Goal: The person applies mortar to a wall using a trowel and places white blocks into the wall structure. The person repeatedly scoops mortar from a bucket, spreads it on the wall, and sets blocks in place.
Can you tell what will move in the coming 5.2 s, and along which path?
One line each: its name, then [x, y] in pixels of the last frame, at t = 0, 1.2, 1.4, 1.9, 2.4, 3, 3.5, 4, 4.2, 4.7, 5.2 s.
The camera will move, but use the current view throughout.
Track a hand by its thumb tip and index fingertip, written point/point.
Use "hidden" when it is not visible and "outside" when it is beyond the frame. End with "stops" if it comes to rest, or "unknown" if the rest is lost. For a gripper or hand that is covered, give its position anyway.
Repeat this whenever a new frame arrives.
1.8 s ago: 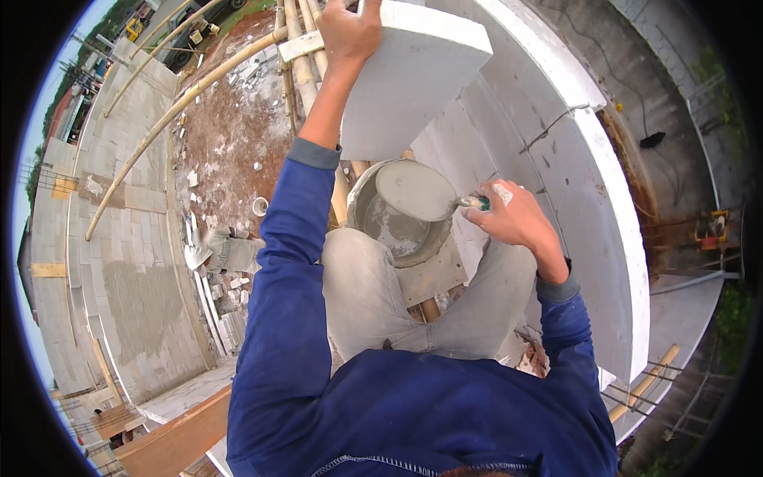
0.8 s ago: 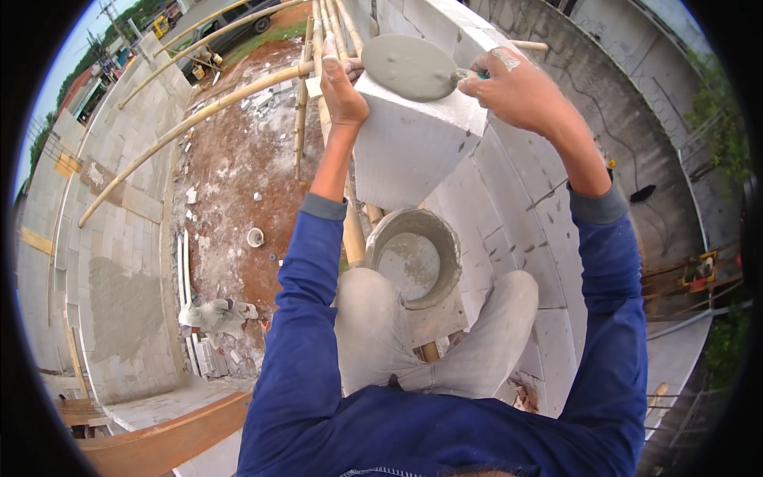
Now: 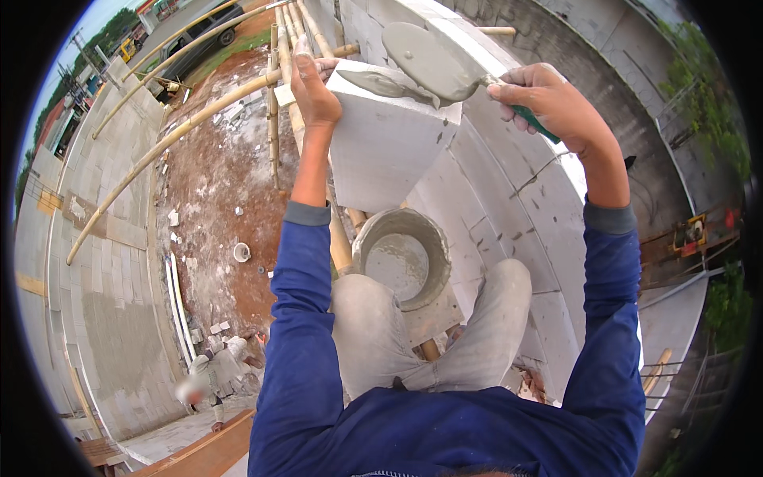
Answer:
white concrete block: [387, 134] [406, 123] [399, 125] hidden hidden [689, 184] [628, 194] [613, 196] [613, 193] [660, 258] [695, 243]
green-handled trowel: [459, 72] [422, 261] [422, 261] [422, 261] [422, 261] [422, 261] [422, 261] [422, 261] [422, 261] hidden hidden
left hand: [296, 56]/[304, 39] [301, 77]/[314, 59] [309, 109]/[319, 97] outside outside [581, 253]/[557, 187] [581, 254]/[555, 185] unknown
right hand: [492, 91]/[498, 100] [400, 179]/[423, 134] [399, 179]/[421, 143] [508, 49]/[581, 18] unknown

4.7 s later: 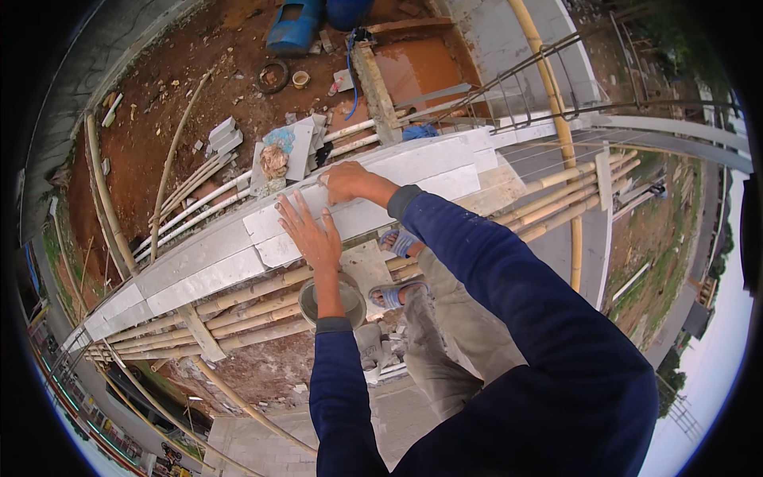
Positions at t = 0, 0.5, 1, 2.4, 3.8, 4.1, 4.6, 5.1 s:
white concrete block: [364, 182] [357, 181] [351, 189] [336, 193] [428, 175] stops
left hand: [330, 208]/[295, 192] [319, 201]/[298, 197] [322, 201]/[301, 196] [328, 198]/[304, 192] [321, 189]/[296, 186] [321, 188]/[298, 182] [303, 186]/[289, 183] unknown
right hand: [331, 205]/[327, 186] [408, 147]/[409, 138] [427, 128]/[433, 132] [334, 169]/[335, 148] [478, 313]/[483, 296] [498, 294]/[498, 274] [476, 284]/[463, 296] [408, 288]/[408, 285]

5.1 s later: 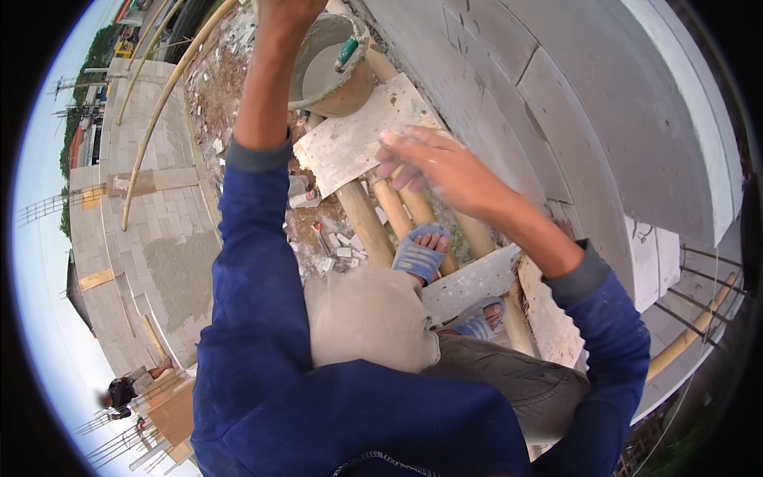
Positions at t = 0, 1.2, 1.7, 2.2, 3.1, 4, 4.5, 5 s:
black and orange tape measure: hidden [269, 234] [168, 150] [597, 283] [634, 376] [647, 349] [651, 402] [417, 239]
right hand: [387, 137]/[384, 162] [249, 219]/[244, 214] [152, 190]/[185, 43] [588, 314]/[598, 247] [640, 363]/[631, 370] [646, 339]/[642, 340] [668, 379]/[665, 377] [451, 271]/[479, 216]

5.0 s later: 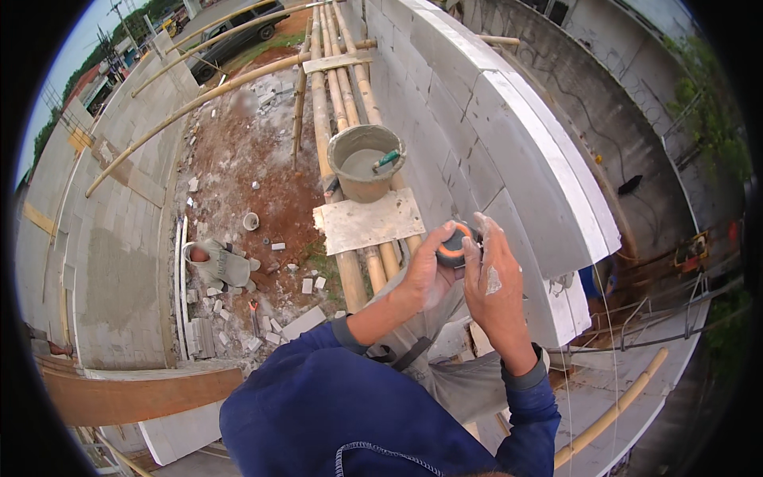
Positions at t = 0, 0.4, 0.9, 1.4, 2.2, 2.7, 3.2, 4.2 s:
mortar bucket: [365, 162] [365, 162] [365, 162] [365, 162] [365, 162] [365, 162] [365, 162] [347, 163]
black and orange tape measure: [453, 246] [322, 284] [275, 296] hidden hidden hidden hidden hidden
left hand: [449, 225]/[464, 232] [319, 272]/[320, 276] [269, 287]/[269, 288] [326, 309]/[326, 312] [388, 129]/[381, 110] [458, 76]/[452, 75] [449, 102]/[445, 97] [351, 123]/[347, 120]
right hand: [476, 246]/[489, 226] [525, 265]/[529, 256] [522, 283]/[526, 278] [513, 283]/[517, 276] [495, 297]/[498, 289] [494, 302]/[493, 299] [528, 373]/[538, 359] [545, 360]/[550, 353]

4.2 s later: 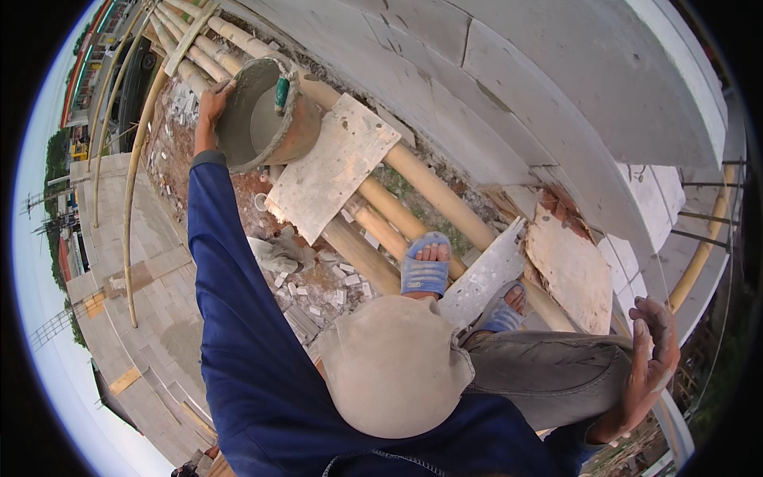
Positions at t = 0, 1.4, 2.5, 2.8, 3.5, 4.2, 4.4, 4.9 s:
green-handled trowel: [280, 100] [280, 100] [423, 159] [437, 162] [429, 172] [408, 162] [548, 195] [638, 209]
mortar bucket: [267, 116] [324, 184] [359, 220] [388, 196] [385, 194] [449, 218] stops
left hand: [234, 79]/[231, 78] [166, 62]/[173, 106] [333, 178]/[310, 155] [354, 217]/[344, 225] [379, 228]/[384, 244] [276, 194]/[282, 189] [273, 132]/[288, 119] unknown
right hand: [644, 323]/[650, 302] [611, 341]/[623, 314] [462, 169]/[447, 154] [430, 167]/[431, 162] [465, 210]/[469, 193] [503, 238]/[499, 229] [608, 298]/[590, 305] [660, 291]/[649, 292]

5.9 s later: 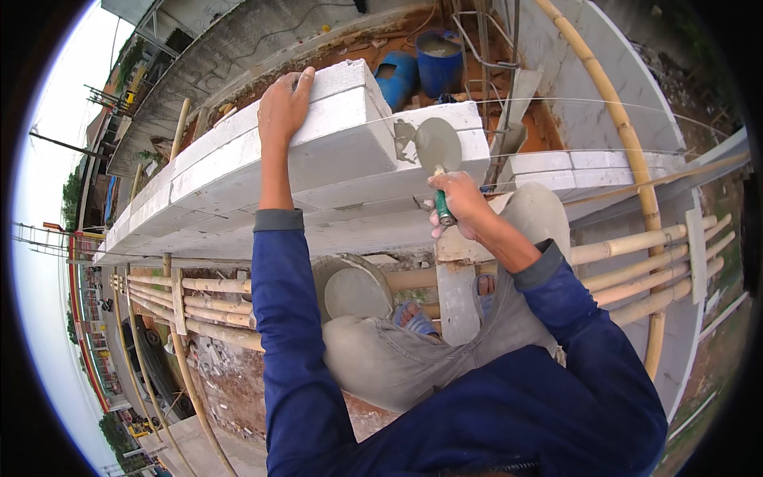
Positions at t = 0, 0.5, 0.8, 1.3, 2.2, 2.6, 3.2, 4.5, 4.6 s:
green-handled trowel: [439, 157] [421, 154] [433, 137] [412, 138] [380, 256] [386, 297] [398, 205] [372, 208] [379, 205]
left hand: [309, 70]/[299, 77] [306, 72]/[293, 78] [306, 72]/[295, 79] [303, 73]/[291, 77] [310, 61]/[306, 76] [321, 60]/[312, 65] [270, 354]/[267, 357] [306, 333]/[298, 343] [306, 332]/[297, 341]
right hand: [431, 179]/[431, 186] [418, 181]/[422, 190] [415, 157]/[414, 164] [404, 155]/[404, 164] [405, 303]/[411, 295] [392, 310]/[394, 293] [414, 223]/[424, 209] [403, 224]/[403, 210] [407, 217]/[408, 204]

